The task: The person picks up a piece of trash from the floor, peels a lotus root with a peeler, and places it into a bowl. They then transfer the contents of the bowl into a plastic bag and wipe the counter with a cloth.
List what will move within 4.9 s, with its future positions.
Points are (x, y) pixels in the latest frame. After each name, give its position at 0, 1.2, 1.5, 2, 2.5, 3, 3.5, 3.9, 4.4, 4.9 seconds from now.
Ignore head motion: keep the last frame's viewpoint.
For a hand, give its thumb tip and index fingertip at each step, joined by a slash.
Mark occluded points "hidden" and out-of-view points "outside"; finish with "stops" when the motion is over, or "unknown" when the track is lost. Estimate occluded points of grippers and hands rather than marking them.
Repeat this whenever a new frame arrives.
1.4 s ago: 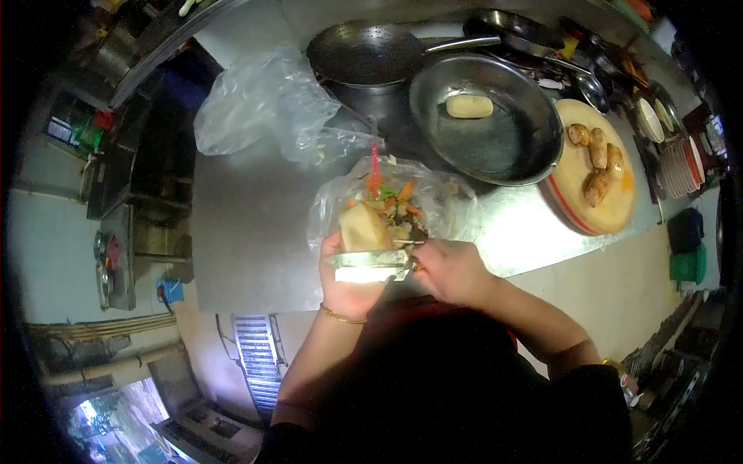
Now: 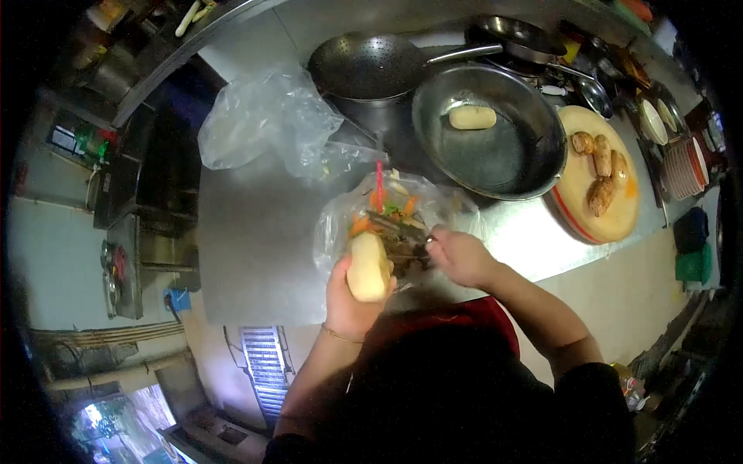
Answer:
pale peeled lotus root: (368, 267) (369, 271) (371, 269) (368, 262) (372, 250) (372, 265) (377, 269) (375, 271) (372, 250) (395, 280)
metal peeler with orange handle: (402, 231) (393, 241) (397, 231) (407, 219) (367, 279) (392, 224) (411, 220) (392, 236) (377, 285) (416, 212)
left hand: (347, 257)/(371, 246) (349, 254)/(374, 249) (351, 259)/(376, 251) (348, 254)/(366, 237) (351, 238)/(380, 223) (353, 247)/(378, 241) (357, 252)/(384, 248) (358, 256)/(371, 246) (353, 240)/(382, 229) (370, 261)/(401, 256)
right hand: (430, 248)/(438, 244) (421, 255)/(430, 248) (425, 249)/(433, 244) (432, 239)/(438, 238) (404, 277)/(414, 263) (417, 240)/(427, 233) (433, 239)/(441, 237) (418, 259)/(427, 254) (415, 291)/(419, 271) (438, 230)/(446, 222)

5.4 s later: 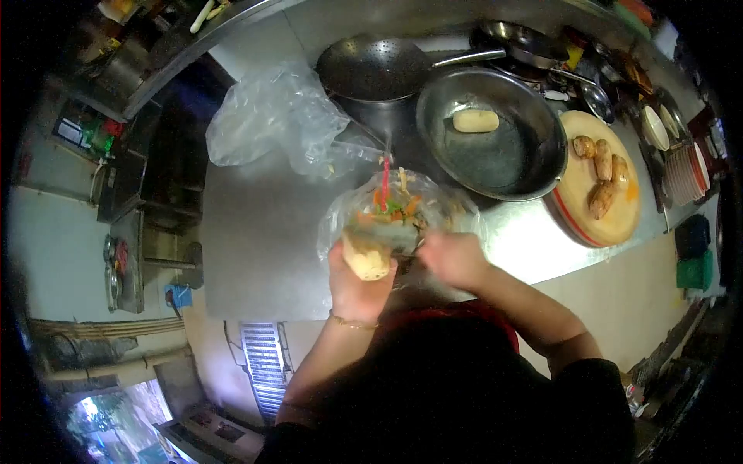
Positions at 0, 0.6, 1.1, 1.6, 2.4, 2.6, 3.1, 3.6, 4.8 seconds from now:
pale peeled lotus root: (366, 256) (378, 262) (376, 275) (374, 268) (379, 259) (383, 271) (378, 259) (367, 262) (378, 261)
metal peeler with orange handle: (392, 238) (412, 206) (426, 213) (414, 231) (378, 271) (420, 213) (399, 221) (389, 246) (397, 224)
left hand: (340, 235)/(368, 220) (355, 245)/(385, 238) (357, 254)/(387, 251) (361, 257)/(377, 243) (362, 246)/(388, 240) (361, 251)/(388, 244) (358, 246)/(385, 237) (343, 241)/(365, 231) (361, 247)/(382, 242)
right hand: (422, 254)/(431, 244) (436, 221)/(447, 217) (444, 232)/(451, 226) (435, 249)/(444, 245) (412, 277)/(419, 264) (442, 232)/(451, 225) (428, 245)/(432, 239) (426, 259)/(434, 246) (425, 240)/(433, 234)

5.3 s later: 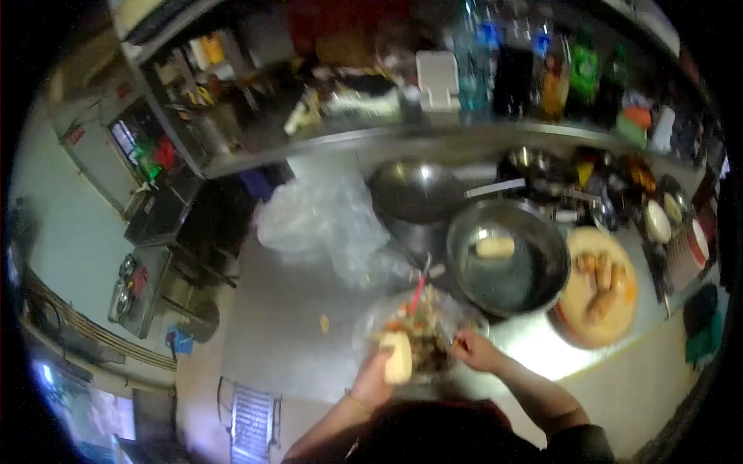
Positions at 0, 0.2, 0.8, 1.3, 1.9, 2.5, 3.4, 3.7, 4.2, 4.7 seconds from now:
pale peeled lotus root: (397, 357) (385, 356) (347, 353) (339, 349) (342, 360) (419, 349) (418, 371) (425, 370) (419, 367) (410, 375)
metal peeler with orange handle: (441, 341) (448, 292) (177, 79) (184, 90) (192, 101) hidden hidden hidden hidden hidden
metal peeler with orange wooden handle: hidden hidden (195, 98) (192, 108) (271, 34) (459, 342) (453, 323) (422, 362) (431, 326) (437, 325)
left hand: (395, 350)/(399, 332) (376, 347)/(391, 339) (337, 353)/(354, 343) (329, 352)/(348, 344) (332, 354)/(351, 348) (404, 337)/(419, 330) (402, 362)/(416, 353) (408, 355)/(421, 348) (404, 358)/(420, 351) (394, 367)/(412, 360)
right hand: (451, 352)/(456, 346) (452, 305)/(452, 281) (192, 71)/(195, 64) (188, 109)/(207, 83) (299, 24)/(305, 12) (480, 370)/(481, 358) (477, 340)/(480, 330) (457, 363)/(455, 351) (455, 344)/(456, 333) (456, 333)/(460, 328)

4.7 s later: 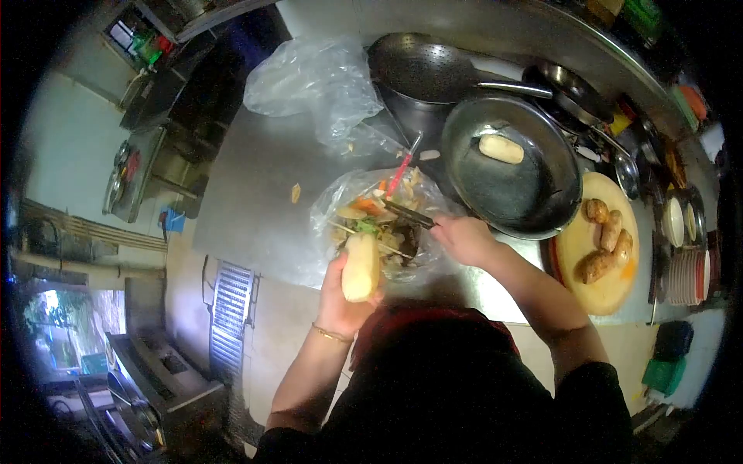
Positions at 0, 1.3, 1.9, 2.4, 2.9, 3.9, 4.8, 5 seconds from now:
pale peeled lotus root: (361, 267) (363, 262) (362, 240) (364, 251) (364, 255) (363, 251) (459, 256) (515, 221)
metal peeler with orange wooden handle: (413, 216) (385, 232) (361, 264) (382, 216) (384, 215) (407, 225) (503, 247) (547, 247)
left hand: (344, 253)/(368, 249) (344, 240)/(365, 235) (335, 228)/(366, 215) (337, 238)/(362, 230) (337, 244)/(368, 237) (335, 247)/(369, 238) (417, 273)/(421, 255) (396, 249)/(396, 215)
right hand: (431, 230)/(439, 226) (413, 248)/(418, 237) (402, 270)/(399, 252) (417, 238)/(417, 226) (412, 230)/(413, 217) (420, 231)/(424, 225) (499, 249)/(481, 253) (563, 233)/(544, 237)

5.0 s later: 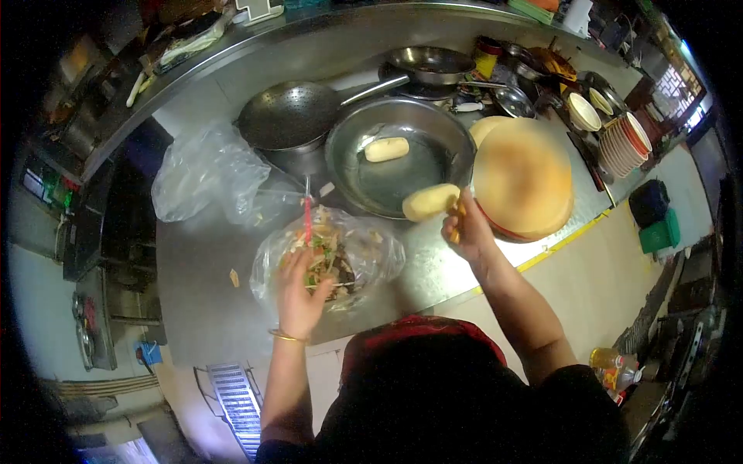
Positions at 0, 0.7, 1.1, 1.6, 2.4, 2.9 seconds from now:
pale peeled lotus root: (431, 202) (399, 155) (399, 155) (399, 155) hidden hidden
metal peeler with orange wooden handle: (461, 206) (447, 251) (445, 248) (445, 248) hidden hidden
left hand: (327, 281)/(312, 254) (255, 256)/(293, 238) (304, 291)/(311, 253) (569, 251)/(569, 248) (645, 189)/(644, 182) (634, 159)/(627, 157)
right hand: (466, 187)/(452, 200) (456, 266)/(463, 246) (489, 302)/(496, 279) (566, 355)/(568, 353) (629, 327)/(626, 333) (657, 294)/(655, 300)

